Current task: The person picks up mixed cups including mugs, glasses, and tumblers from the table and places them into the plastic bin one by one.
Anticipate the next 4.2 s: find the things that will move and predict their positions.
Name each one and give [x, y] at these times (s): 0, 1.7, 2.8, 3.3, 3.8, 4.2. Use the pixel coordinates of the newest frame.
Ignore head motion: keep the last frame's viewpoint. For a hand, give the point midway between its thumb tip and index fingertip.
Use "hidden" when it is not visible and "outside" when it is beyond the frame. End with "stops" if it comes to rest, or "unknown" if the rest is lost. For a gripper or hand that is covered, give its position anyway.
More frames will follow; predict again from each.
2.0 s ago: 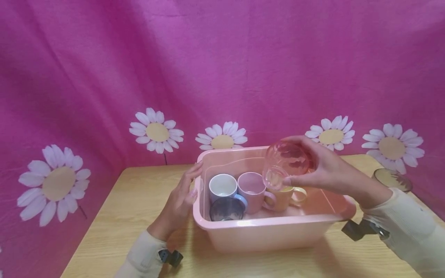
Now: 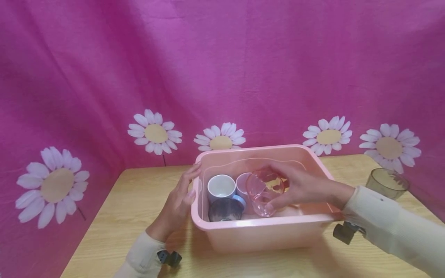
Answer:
clear pink tumbler: [266, 192] [263, 203] [262, 205] [262, 207] stops
right hand: [263, 186] [259, 202] [257, 204] [252, 195] [259, 204] [258, 205]

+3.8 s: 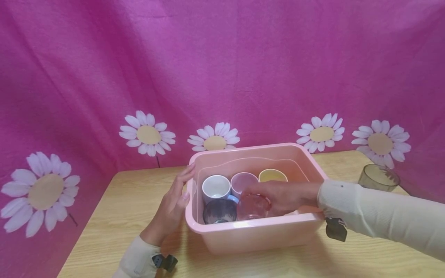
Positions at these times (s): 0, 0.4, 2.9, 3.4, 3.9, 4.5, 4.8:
right hand: [254, 204] [253, 205] [246, 200] [249, 195] [255, 185] [273, 169] [284, 161]

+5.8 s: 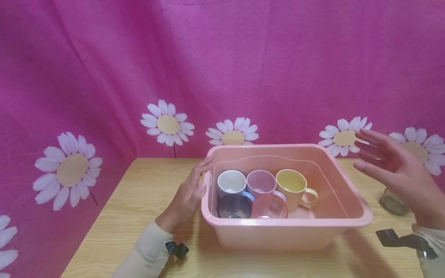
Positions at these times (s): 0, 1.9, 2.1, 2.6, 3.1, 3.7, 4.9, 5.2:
smoky olive tumbler: [398, 199] [398, 199] [398, 199] [398, 199] [398, 199] [414, 196] [410, 195] [411, 194]

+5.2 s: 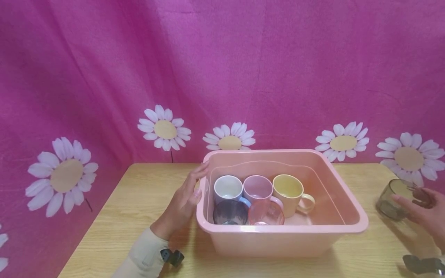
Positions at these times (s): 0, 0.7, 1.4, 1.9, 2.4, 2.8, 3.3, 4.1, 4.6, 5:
smoky olive tumbler: [401, 200] [403, 191] [403, 183] [399, 180] [394, 178] [394, 177] [394, 173] [391, 169] [390, 167] [389, 166]
right hand: [397, 192] [397, 185] [401, 174] [400, 171] [396, 170] [395, 169] [394, 168] [393, 165] stops

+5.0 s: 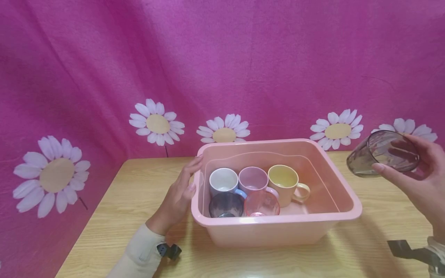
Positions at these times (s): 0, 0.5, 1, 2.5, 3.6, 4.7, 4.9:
smoky olive tumbler: [382, 154] [378, 155] [368, 156] [340, 162] [323, 164] [316, 170] [312, 171]
right hand: [385, 151] [382, 153] [373, 155] [346, 163] [326, 159] [311, 164] [308, 166]

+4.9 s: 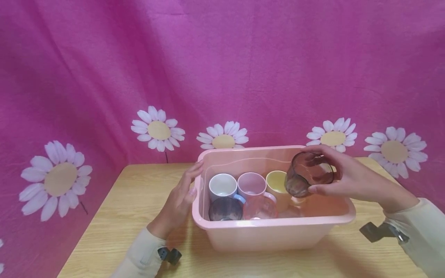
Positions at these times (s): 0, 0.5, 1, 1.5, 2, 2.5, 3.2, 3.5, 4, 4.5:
smoky olive tumbler: [308, 175] [301, 181] [302, 187] [300, 191] [298, 193] [297, 196] [295, 198] [295, 200] stops
right hand: [305, 170] [298, 176] [297, 182] [295, 185] [292, 188] [291, 192] [290, 196] [288, 198] [287, 202] [287, 203]

